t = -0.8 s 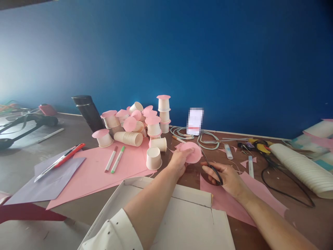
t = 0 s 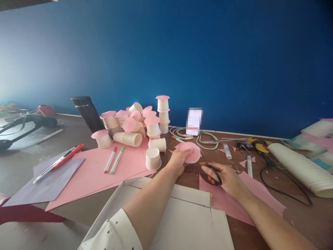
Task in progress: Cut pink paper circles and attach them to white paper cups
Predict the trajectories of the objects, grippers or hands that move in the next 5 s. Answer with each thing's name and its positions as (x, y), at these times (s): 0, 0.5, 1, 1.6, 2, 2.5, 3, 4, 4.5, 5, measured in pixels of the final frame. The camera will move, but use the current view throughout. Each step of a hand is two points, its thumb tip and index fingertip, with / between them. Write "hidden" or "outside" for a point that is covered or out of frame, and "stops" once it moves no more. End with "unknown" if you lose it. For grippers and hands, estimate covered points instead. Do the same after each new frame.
black-handled scissors: (210, 167) (215, 160) (214, 162) (211, 167) stops
left hand: (194, 147)/(191, 145) (196, 149)/(193, 145) (197, 150)/(195, 147) stops
right hand: (203, 166)/(199, 166) (209, 160)/(206, 159) (209, 160)/(205, 159) (207, 167)/(203, 171) (206, 168)/(201, 168) (206, 168)/(205, 174) (206, 168)/(202, 170) (205, 168)/(202, 172) (205, 169)/(207, 176) (205, 168)/(202, 172)

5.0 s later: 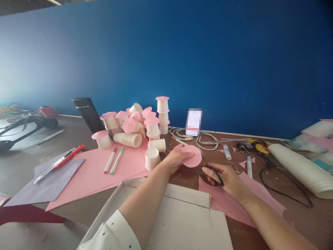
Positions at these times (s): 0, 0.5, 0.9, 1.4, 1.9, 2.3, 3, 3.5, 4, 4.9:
pink paper circle: (191, 156) (196, 163) (199, 164) (199, 163) (201, 159) (202, 158) (197, 155) (190, 156) (189, 159) (188, 160)
black-handled scissors: (209, 168) (217, 160) (217, 161) (216, 160) (220, 159) (221, 158) (211, 163) (208, 167) (208, 169) (207, 170)
left hand: (197, 153)/(196, 149) (201, 161)/(199, 157) (202, 160)/(200, 158) (202, 159)/(201, 157) (204, 161)/(202, 157) (204, 160)/(202, 157) (199, 150)/(198, 149) (195, 152)/(194, 149) (193, 159)/(192, 152) (192, 158)/(192, 153)
right hand: (204, 169)/(201, 172) (208, 163)/(207, 154) (207, 165)/(206, 155) (207, 165)/(205, 154) (210, 162)/(209, 152) (211, 162)/(210, 152) (203, 166)/(203, 164) (205, 168)/(199, 166) (204, 171)/(199, 168) (202, 172)/(197, 169)

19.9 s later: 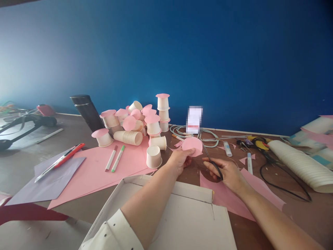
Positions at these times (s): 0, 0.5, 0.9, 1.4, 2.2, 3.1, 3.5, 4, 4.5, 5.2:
pink paper circle: (192, 147) (191, 146) (193, 148) (203, 154) (200, 162) (191, 139) (194, 142) stops
black-handled scissors: (211, 162) (212, 161) (214, 160) (221, 157) (215, 159) (206, 165) stops
left hand: (196, 148)/(192, 147) (195, 148)/(191, 147) (197, 150)/(193, 146) (204, 156)/(202, 156) (200, 150)/(198, 153) (188, 142)/(186, 144) (192, 144)/(190, 145) stops
right hand: (205, 162)/(202, 160) (206, 161)/(204, 159) (208, 159)/(206, 158) (211, 157)/(209, 150) (207, 162)/(205, 155) (203, 167)/(196, 162) (200, 169)/(195, 164) stops

